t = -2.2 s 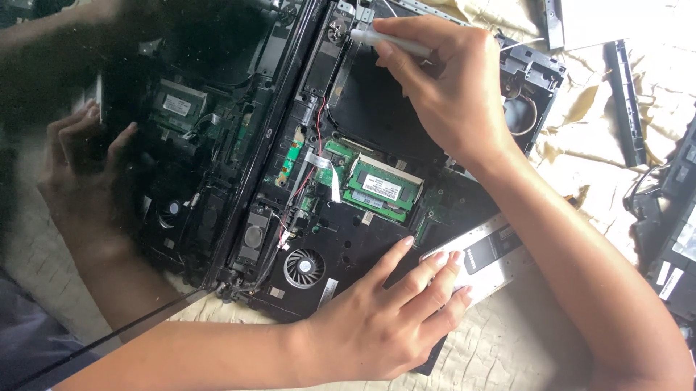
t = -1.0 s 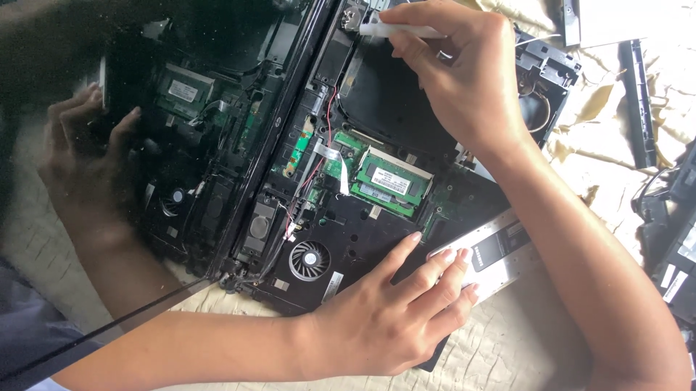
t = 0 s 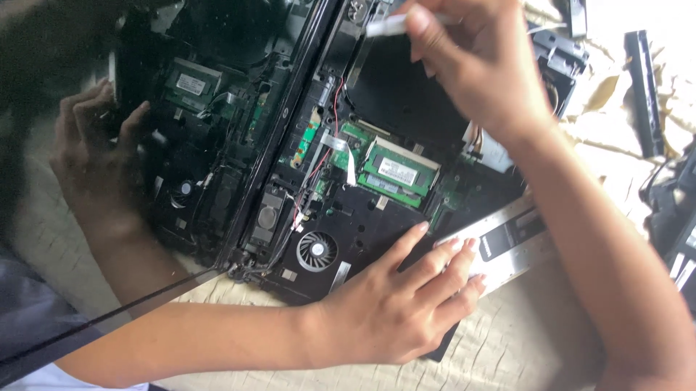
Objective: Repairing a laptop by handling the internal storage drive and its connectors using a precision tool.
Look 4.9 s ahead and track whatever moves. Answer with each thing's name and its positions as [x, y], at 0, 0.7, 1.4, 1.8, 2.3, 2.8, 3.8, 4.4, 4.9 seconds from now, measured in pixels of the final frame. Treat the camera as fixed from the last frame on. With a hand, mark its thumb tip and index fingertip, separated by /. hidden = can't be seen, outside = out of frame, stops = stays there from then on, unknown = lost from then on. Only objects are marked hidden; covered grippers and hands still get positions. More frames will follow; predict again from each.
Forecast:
white precision screwdriver: [402, 24] [525, 280] [497, 294] [500, 289] stops
left hand: [455, 315]/[484, 276] [466, 320]/[474, 292] [467, 302]/[463, 296] [460, 297]/[473, 292] [461, 300]/[467, 294] [460, 301]/[471, 294] [460, 302]/[471, 295] [466, 309]/[472, 300] [466, 306]/[473, 294]
right hand: [408, 13]/[400, 31] [554, 278]/[533, 282] [507, 291]/[492, 288] [518, 290]/[497, 284] [526, 291]/[503, 284] [514, 288]/[502, 285] [513, 295]/[501, 287] [516, 293]/[499, 288] [519, 297]/[498, 288]

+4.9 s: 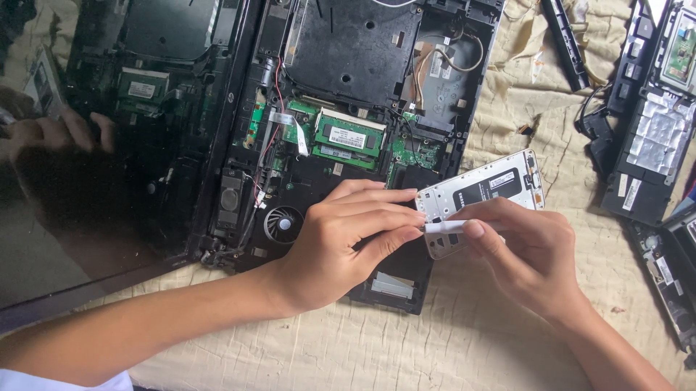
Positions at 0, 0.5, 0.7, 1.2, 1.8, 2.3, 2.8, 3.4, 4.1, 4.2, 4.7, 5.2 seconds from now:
white precision screwdriver: [457, 226] [460, 221] [461, 220] [462, 222] [463, 220] [465, 221] [465, 224] [464, 225] [464, 217] [464, 216] [464, 219] [473, 224]
right hand: [469, 224]/[453, 224] [476, 218]/[455, 220] [478, 217]/[460, 222] [476, 216]/[460, 222] [475, 216]/[459, 222] [465, 227]/[459, 217] [470, 234]/[469, 216] [473, 227]/[463, 216] [480, 212]/[459, 217] [479, 213]/[459, 218] [471, 220]/[458, 217] [474, 230]/[465, 223]

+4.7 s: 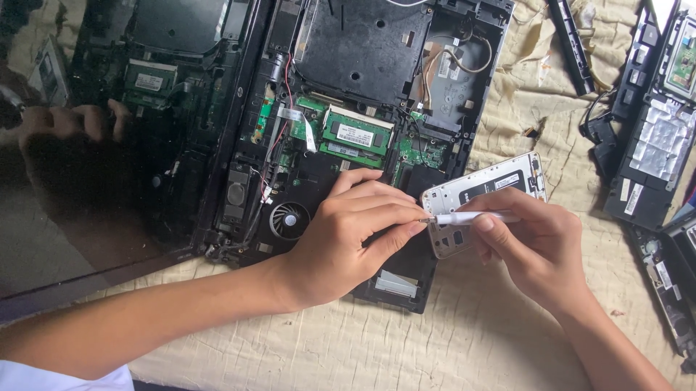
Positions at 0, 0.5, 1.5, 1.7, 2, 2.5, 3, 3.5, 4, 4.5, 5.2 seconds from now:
white precision screwdriver: [470, 218] [479, 223] [476, 223] [473, 223] [462, 228] [461, 233] [461, 232] [464, 233] [464, 238] [468, 237] [471, 239]
left hand: [422, 229]/[429, 221] [424, 234]/[433, 226] [418, 228]/[421, 233] [417, 226]/[421, 231] [409, 217]/[420, 226] [410, 220]/[418, 226] [408, 222]/[412, 231] [410, 226]/[420, 232] [412, 228]/[423, 232] [412, 234]/[425, 235] [414, 236]/[426, 235]
right hand: [477, 220]/[463, 217] [480, 229]/[470, 222] [479, 234]/[473, 221] [475, 234]/[470, 221] [467, 237]/[471, 225] [462, 241]/[468, 227] [465, 241]/[471, 227] [475, 242]/[465, 227] [478, 239]/[455, 229] [482, 242]/[460, 228] [482, 246]/[473, 236]

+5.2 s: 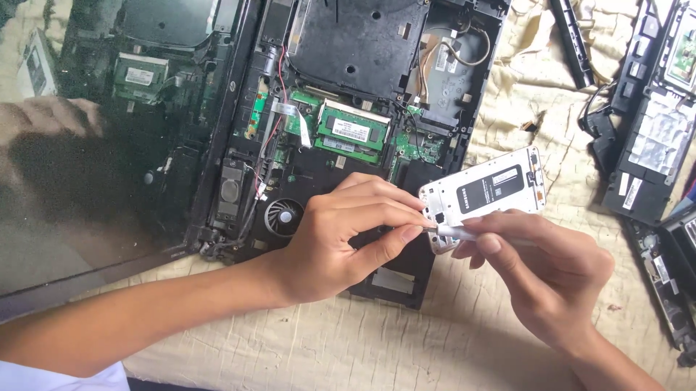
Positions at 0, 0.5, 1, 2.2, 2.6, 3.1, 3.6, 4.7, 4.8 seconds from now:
white precision screwdriver: [472, 236] [472, 233] [472, 233] [468, 239] [462, 252] [462, 252] [461, 241] [458, 249] [458, 249]
left hand: [414, 233]/[426, 232] [417, 233]/[427, 228] [415, 232]/[423, 233] [412, 233]/[428, 225] [407, 238]/[425, 244] [408, 234]/[425, 240] [409, 229]/[424, 233] [424, 254]/[423, 251] [426, 254]/[424, 252]
right hand: [482, 243]/[473, 232] [485, 240]/[474, 227] [484, 244]/[474, 228] [481, 249]/[475, 234] [470, 259]/[475, 243] [477, 264]/[474, 245] [471, 254]/[467, 231] [463, 252]/[451, 245] [463, 251]/[449, 242]

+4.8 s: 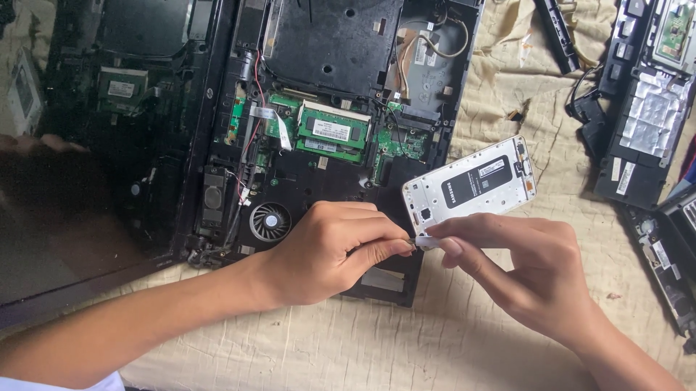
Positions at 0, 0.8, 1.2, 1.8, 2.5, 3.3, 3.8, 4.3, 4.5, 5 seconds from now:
white precision screwdriver: [442, 243] [433, 245] [431, 244] [590, 213] [586, 215] [553, 211] [545, 213] stops
left hand: [409, 250]/[408, 248] [410, 251]/[408, 249] [412, 253]/[412, 246] [407, 246]/[421, 227] [410, 247]/[426, 241] [426, 257]/[451, 228] stops
right hand: [446, 245]/[433, 237] [436, 249]/[430, 239] [435, 245]/[429, 238] [578, 212]/[570, 203] [583, 220]/[572, 227] [532, 209]/[547, 205] [521, 212]/[533, 208] stops

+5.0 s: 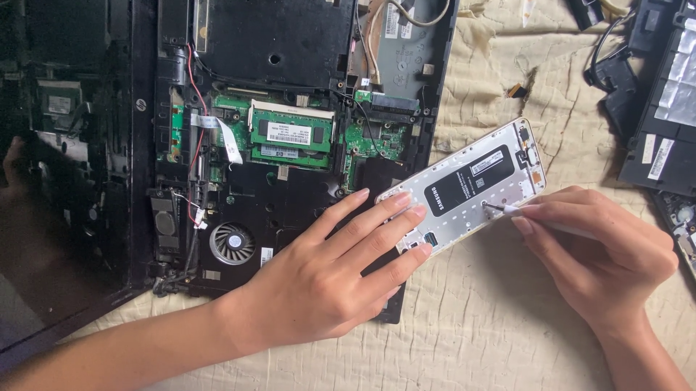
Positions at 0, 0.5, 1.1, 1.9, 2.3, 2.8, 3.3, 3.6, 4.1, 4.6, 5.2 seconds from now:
white precision screwdriver: [542, 218] [543, 218] [542, 219] [542, 218] [540, 218] [540, 220] [537, 225] [531, 227] [517, 218] [512, 196] [510, 202]
left hand: [398, 275]/[422, 250] [399, 274]/[423, 249] [397, 274]/[422, 249] [399, 275]/[423, 250] [400, 273]/[422, 250] [399, 271]/[421, 248] [397, 270]/[422, 248] [402, 270]/[421, 249] [392, 285]/[420, 254] stops
right hand: [516, 217]/[530, 213] [516, 215]/[531, 213] [515, 218]/[529, 214] [519, 215]/[533, 215] [518, 216]/[532, 214] [516, 217]/[532, 215] [516, 215]/[533, 213] [567, 228]/[527, 217] [527, 233]/[522, 219] [504, 217]/[497, 173] [518, 219]/[508, 190]

